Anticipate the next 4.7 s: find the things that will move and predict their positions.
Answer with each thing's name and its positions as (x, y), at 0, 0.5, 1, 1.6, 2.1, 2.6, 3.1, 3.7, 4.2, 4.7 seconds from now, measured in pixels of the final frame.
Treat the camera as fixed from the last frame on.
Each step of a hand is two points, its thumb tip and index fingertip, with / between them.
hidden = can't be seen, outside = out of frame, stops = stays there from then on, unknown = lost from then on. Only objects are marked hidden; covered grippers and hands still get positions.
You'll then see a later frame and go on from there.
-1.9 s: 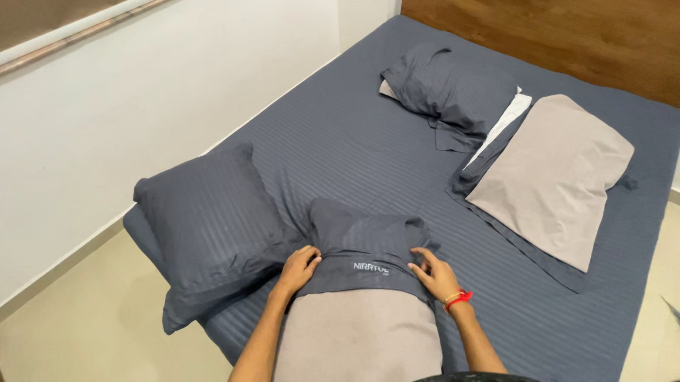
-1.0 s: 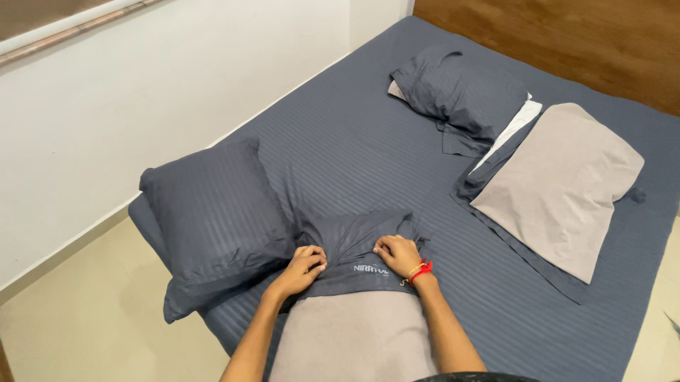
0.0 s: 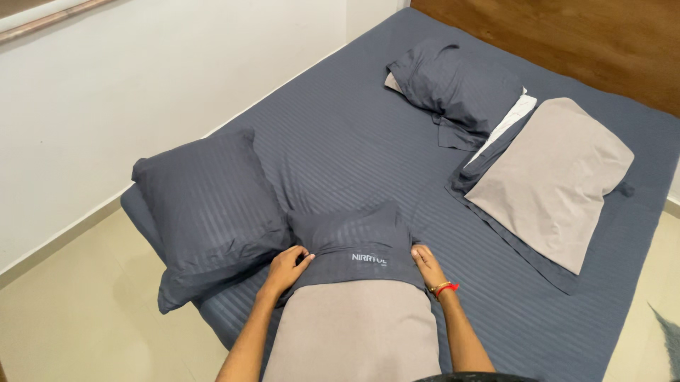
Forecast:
dark blue striped pillowcase: (353, 249) (354, 248) (354, 256) (353, 259) (350, 234) (358, 236) (350, 237) (347, 240) (344, 244) (349, 242)
left hand: (312, 256)/(305, 257) (314, 284)/(312, 263) (295, 304)/(292, 302) (310, 273)/(299, 252) (299, 258)/(297, 261) (314, 259)/(308, 241) (317, 263)/(317, 264) (314, 267)/(314, 265) (304, 269)/(306, 266) (338, 242)/(331, 234)
right hand: (412, 250)/(410, 252) (386, 289)/(390, 264) (399, 294)/(403, 286) (398, 284)/(409, 266) (389, 258)/(392, 258) (391, 275)/(396, 278) (366, 255)/(366, 253) (357, 247)/(361, 247) (366, 249)/(371, 252) (372, 266)/(368, 257)

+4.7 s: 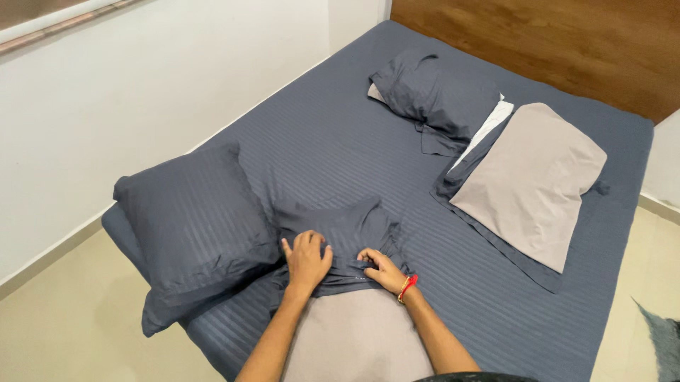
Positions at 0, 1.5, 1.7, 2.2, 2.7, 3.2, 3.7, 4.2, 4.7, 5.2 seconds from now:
dark blue striped pillowcase: (340, 248) (352, 250) (353, 251) (351, 259) (349, 252) (345, 254) (354, 252) (353, 253) (351, 250) (346, 252)
left hand: (328, 249)/(321, 241) (342, 256)/(337, 246) (340, 255)/(338, 251) (344, 262)/(344, 259) (344, 221)/(333, 204) (329, 207)/(323, 206) (330, 212)/(325, 210) (335, 239)/(331, 225) (311, 255)/(307, 256) (304, 268)/(303, 258)
right hand: (363, 272)/(359, 263) (408, 264)/(411, 264) (397, 248)/(398, 242) (400, 250)/(401, 254) (390, 217)/(398, 231) (413, 237)/(417, 254) (403, 257)/(411, 276) (410, 265)/(414, 254) (402, 266)/(404, 267) (364, 265)/(369, 270)

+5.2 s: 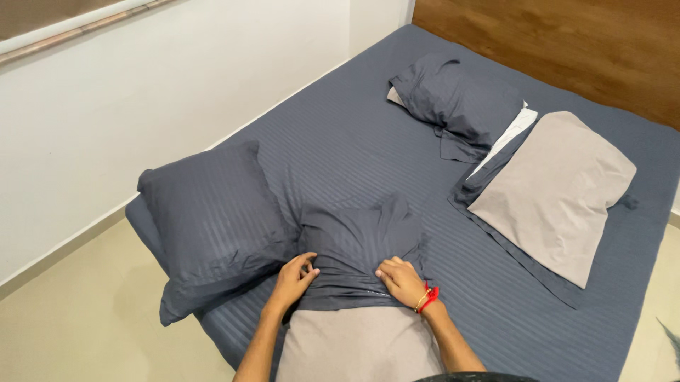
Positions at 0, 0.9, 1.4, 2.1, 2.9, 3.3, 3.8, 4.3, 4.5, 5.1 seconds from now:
beige pillow: (358, 343) (357, 344) (354, 341) (351, 340) (353, 340) (355, 338) (358, 339) (370, 334) (373, 335) (377, 339)
left hand: (317, 270)/(316, 260) (317, 270)/(316, 266) (320, 268)/(314, 256) (322, 264)/(319, 259) (318, 271)/(315, 273) (310, 273)/(309, 271) (300, 294)/(305, 291) (369, 260)/(359, 238) stops
right hand: (377, 271)/(382, 276) (356, 263)/(359, 264) (359, 260)/(368, 269) (361, 260)/(362, 263) (360, 265)/(366, 265) (385, 263)/(390, 271) (397, 258)/(397, 261) (401, 260)/(403, 262) (408, 263)/(410, 270) (418, 285)/(417, 296)

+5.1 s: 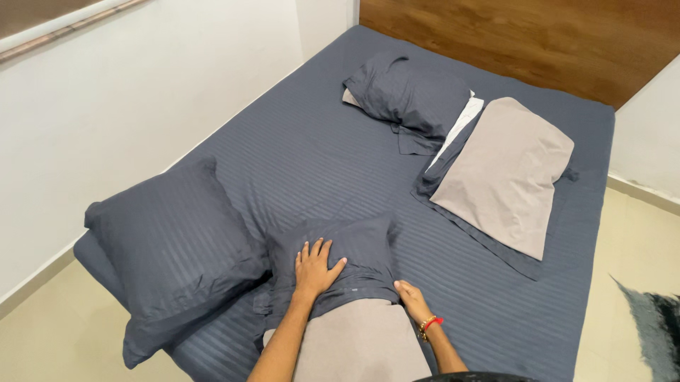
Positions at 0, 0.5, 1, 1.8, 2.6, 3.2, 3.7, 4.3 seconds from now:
beige pillow: (359, 340) (358, 341) (354, 341) (334, 349) (335, 352) (337, 356) (355, 345) (356, 348)
left hand: (344, 261)/(328, 241) (340, 260)/(327, 244) (332, 261)/(329, 258) (293, 285)/(291, 285) (286, 289)/(285, 289) (314, 262)/(301, 242) (340, 262)/(328, 241) (337, 262)/(321, 241)
right hand: (393, 280)/(394, 290) (389, 272)/(388, 274) (382, 269)/(384, 264) (341, 271)/(343, 273) (335, 274)/(341, 278) (330, 285)/(336, 284) (378, 272)/(388, 279) (396, 285)/(400, 298)

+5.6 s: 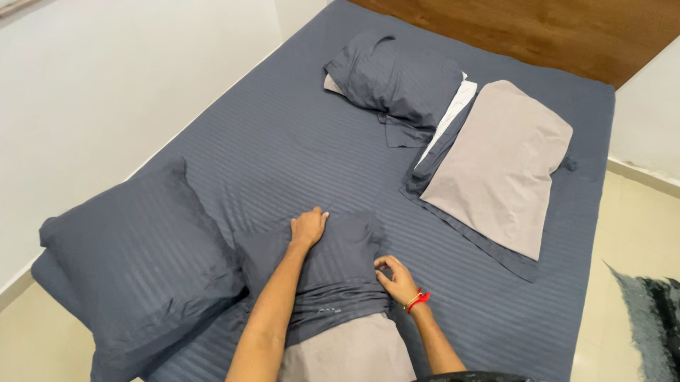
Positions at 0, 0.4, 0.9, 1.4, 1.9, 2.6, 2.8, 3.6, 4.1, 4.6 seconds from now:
dark blue striped pillowcase: (319, 272) (316, 281) (307, 273) (300, 246) (303, 248) (303, 262) (301, 261) (294, 263) (290, 273) (285, 273)
beige pillow: (346, 350) (324, 372) (323, 370) (320, 337) (330, 339) (343, 344) (342, 341) (332, 347) (333, 356) (324, 362)
left hand: (326, 214)/(317, 216) (290, 291)/(282, 285) (264, 313)/(248, 288) (255, 300)/(254, 293) (261, 260)/(248, 257) (267, 246)/(256, 248) (260, 244)/(255, 252) (254, 263)/(251, 275) (249, 293)/(249, 304) (270, 298)/(269, 296)
right hand: (375, 275)/(375, 271) (375, 300)/(379, 306) (369, 283)/(373, 267) (298, 292)/(297, 271) (282, 314)/(281, 291) (274, 361)/(280, 359) (265, 360)/(272, 352) (280, 300)/(281, 282) (291, 297)/(301, 301) (291, 301)/(296, 291)

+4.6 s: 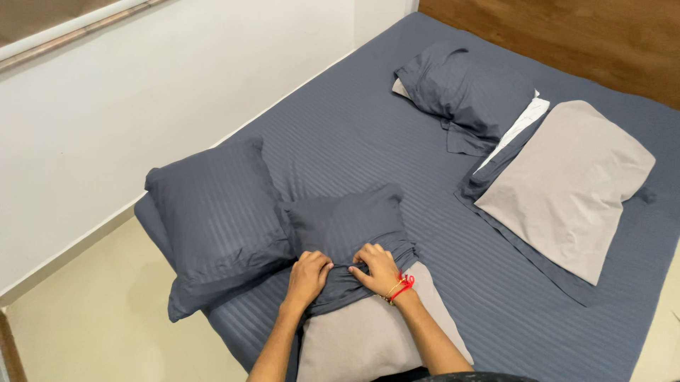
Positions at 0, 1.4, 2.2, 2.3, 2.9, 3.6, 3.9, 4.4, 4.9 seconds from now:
dark blue striped pillowcase: (348, 244) (354, 244) (359, 248) (361, 248) (365, 248) (369, 251) (372, 261) (373, 258) (365, 259)
beige pillow: (374, 330) (388, 331) (390, 334) (394, 333) (394, 336) (392, 328) (384, 336) (366, 340) (343, 353)
left hand: (333, 263)/(331, 261) (380, 254)/(373, 243) (400, 266)/(398, 252) (403, 265)/(401, 254) (418, 249)/(431, 245) (414, 234)/(413, 234) (414, 238)/(414, 237) (376, 243)/(374, 233) (326, 270)/(324, 258)
right hand: (350, 269)/(356, 263) (412, 256)/(416, 261) (426, 276)/(427, 269) (436, 287)/(435, 279) (434, 286)/(439, 281) (444, 317)/(457, 310) (451, 343)/(456, 336) (402, 316)/(403, 309) (361, 321)/(368, 318)

